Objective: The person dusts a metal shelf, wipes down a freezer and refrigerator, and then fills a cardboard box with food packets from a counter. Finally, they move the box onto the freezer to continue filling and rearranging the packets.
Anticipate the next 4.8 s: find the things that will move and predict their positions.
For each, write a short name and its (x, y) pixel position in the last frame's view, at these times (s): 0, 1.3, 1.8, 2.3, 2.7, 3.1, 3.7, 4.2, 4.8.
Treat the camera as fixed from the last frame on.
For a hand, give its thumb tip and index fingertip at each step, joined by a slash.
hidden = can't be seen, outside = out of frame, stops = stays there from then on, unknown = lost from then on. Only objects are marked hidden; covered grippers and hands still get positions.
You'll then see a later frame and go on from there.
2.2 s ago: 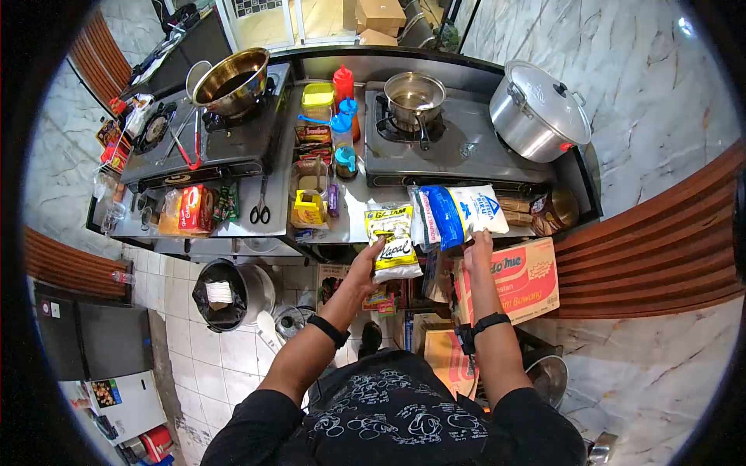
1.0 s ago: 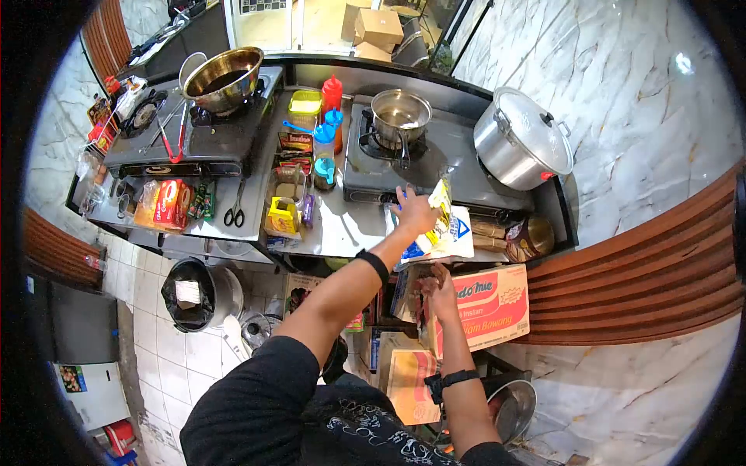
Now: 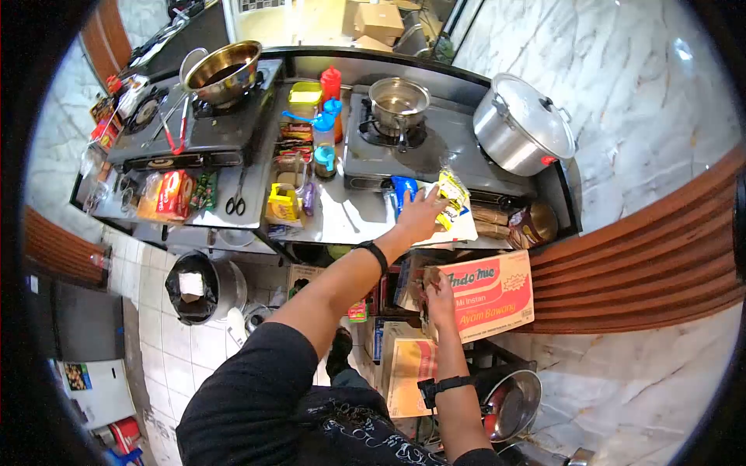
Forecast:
left hand: (442, 229)/(447, 200) (137, 445)/(136, 440) unknown
right hand: (429, 286)/(435, 270) (113, 404)/(114, 401) (85, 394)/(85, 392) unknown

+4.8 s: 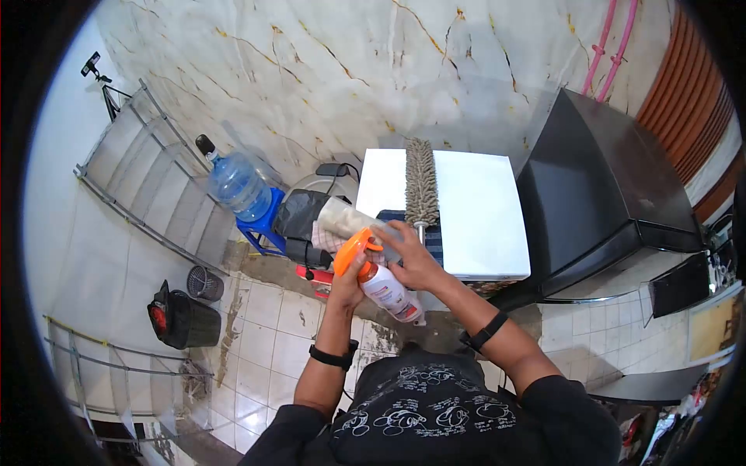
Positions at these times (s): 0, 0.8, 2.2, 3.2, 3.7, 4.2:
spray bottle with orange trigger: (382, 283) (369, 303) (287, 216) (275, 198) (269, 169) (292, 158)
pink checkered cloth: (326, 238) (338, 253) (310, 191) (309, 200) stops
long translucent plastic case: (356, 225) (376, 249) (332, 202) stops
left hand: (360, 253)/(365, 238) (365, 277)/(365, 267) (300, 195)/(305, 194) (287, 203)/(282, 191) (281, 165)/(277, 164) (300, 161)/(298, 155)
right hand: (390, 261)/(380, 226) (377, 284)/(386, 254) (325, 221)/(339, 200) (387, 223)/(400, 208) (407, 237)/(423, 223) (411, 245)/(428, 233)

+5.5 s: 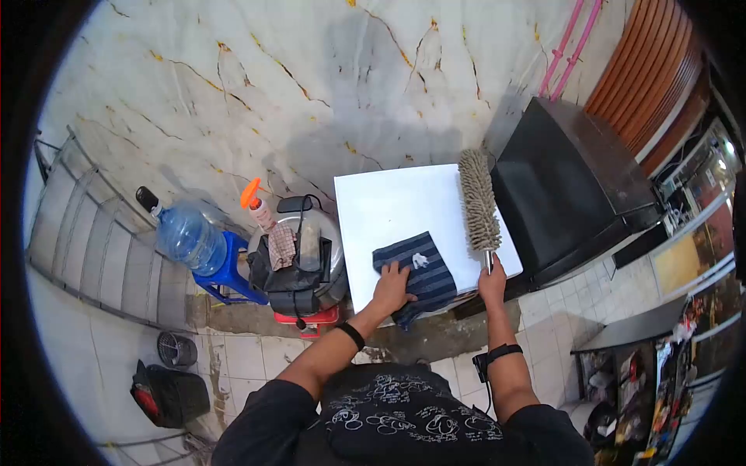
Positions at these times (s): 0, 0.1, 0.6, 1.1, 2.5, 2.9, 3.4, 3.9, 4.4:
gray-brown duster with metal handle: (479, 207) (492, 207) (385, 271) (516, 245) (614, 180) (660, 161) (619, 144) (622, 187) (680, 196)
dark blue striped cloth: (417, 275) (420, 276) (352, 283) (414, 258) (535, 250) (543, 247) (551, 248) (548, 243) (547, 240)
left hand: (414, 298)/(410, 268) (415, 298)/(411, 280) (336, 289)/(329, 285) (396, 261)/(388, 256) (514, 245)/(514, 235) (522, 243)/(519, 235) (531, 246)/(528, 237) (528, 238)/(525, 230) (525, 232)/(523, 224)
right hand: (487, 267)/(494, 252) (497, 264)/(502, 248) (436, 296)/(425, 287) (509, 304)/(511, 289) (654, 231)/(653, 215) (668, 205)/(668, 193) (644, 177)/(640, 170) (665, 215)/(663, 206) (685, 242)/(685, 228)

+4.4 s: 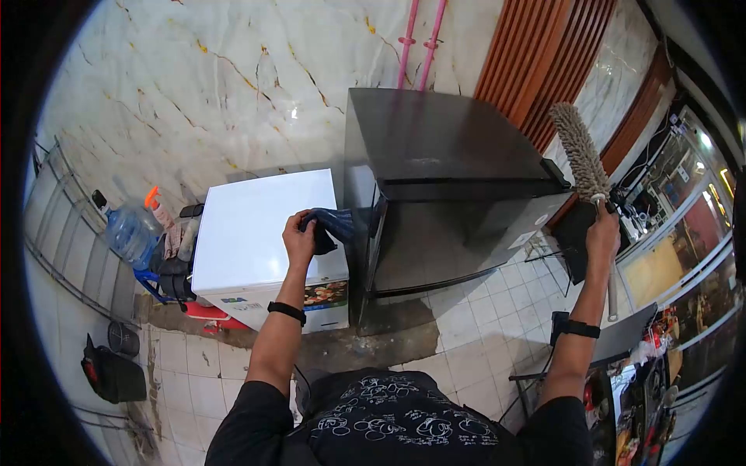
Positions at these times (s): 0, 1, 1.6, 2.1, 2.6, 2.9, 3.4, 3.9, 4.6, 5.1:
gray-brown duster with metal handle: (582, 156) (326, 153) (281, 234) (238, 244) (177, 270) (189, 235) (187, 224) stops
dark blue striped cloth: (330, 227) (239, 269) (203, 335) (188, 354) (162, 347) (136, 303) (126, 250) (140, 229) (169, 239) (156, 236)
left hand: (312, 221)/(309, 213) (218, 264)/(219, 253) (184, 323)/(187, 316) (171, 344)/(173, 336) (147, 339)/(146, 334) (122, 307)/(121, 301) (115, 259)/(114, 251) (130, 237)/(129, 229) (155, 251)/(155, 243) (165, 275)/(161, 263)
right hand: (602, 222)/(600, 202) (353, 200)/(341, 179) (294, 290)/(290, 274) (253, 297)/(245, 282) (200, 316)/(199, 304) (180, 281)/(184, 263) (171, 275)/(168, 264) (204, 318)/(206, 313) (229, 357)/(233, 353) (262, 395)/(268, 389)

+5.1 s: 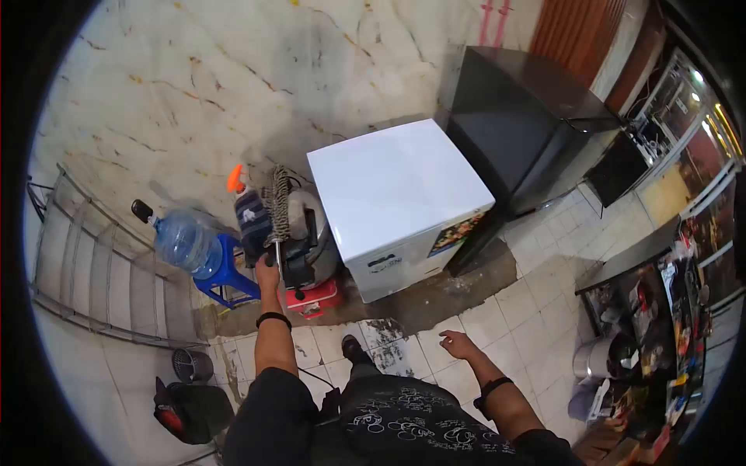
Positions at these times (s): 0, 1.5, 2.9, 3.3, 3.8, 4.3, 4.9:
red Indomie Ayam Bawang carton: hidden (656, 444) (656, 444) (656, 442) (662, 442) (657, 436) outside
left hand: (277, 263)/(267, 251) (555, 396)/(554, 393) (639, 452)/(638, 452) (655, 442)/(653, 437) unknown
right hand: (442, 344)/(441, 337) (563, 444)/(563, 442) outside outside outside outside outside

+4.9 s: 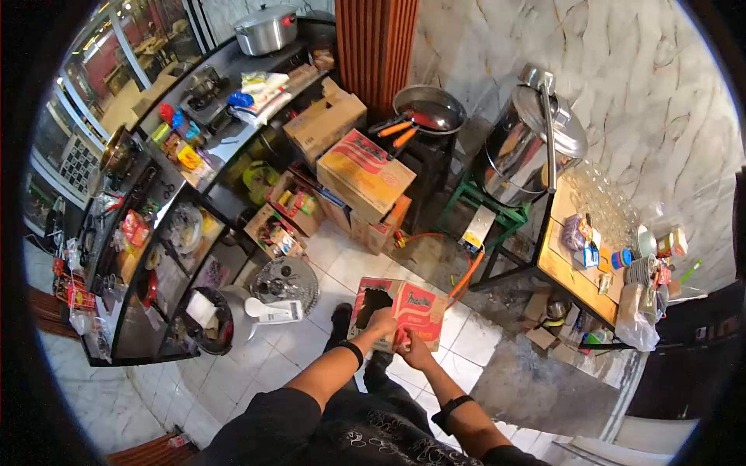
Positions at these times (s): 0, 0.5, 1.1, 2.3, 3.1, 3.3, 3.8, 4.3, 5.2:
red Indomie Ayam Bawang carton: (399, 315) (433, 350) (422, 355) stops
yellow Indomie Kari Ayam carton: (365, 175) (365, 175) (365, 175) (337, 181) (353, 272) (378, 302) (454, 369) (449, 368) (351, 289)
left hand: (396, 319)/(395, 313) (442, 351)/(445, 346) (343, 194)/(341, 191) (299, 193)/(293, 194) (333, 302)/(333, 292) (352, 321)/(347, 302) (378, 362)/(382, 349) (341, 341)/(345, 330) (330, 211)/(330, 207)
right hand: (394, 348)/(406, 328) (428, 387)/(439, 377) (406, 313)/(408, 305) (355, 203)/(360, 195) (356, 334)/(347, 315) (382, 357)/(376, 341) (432, 384)/(433, 377) (410, 372)/(414, 356) (358, 284)/(363, 272)

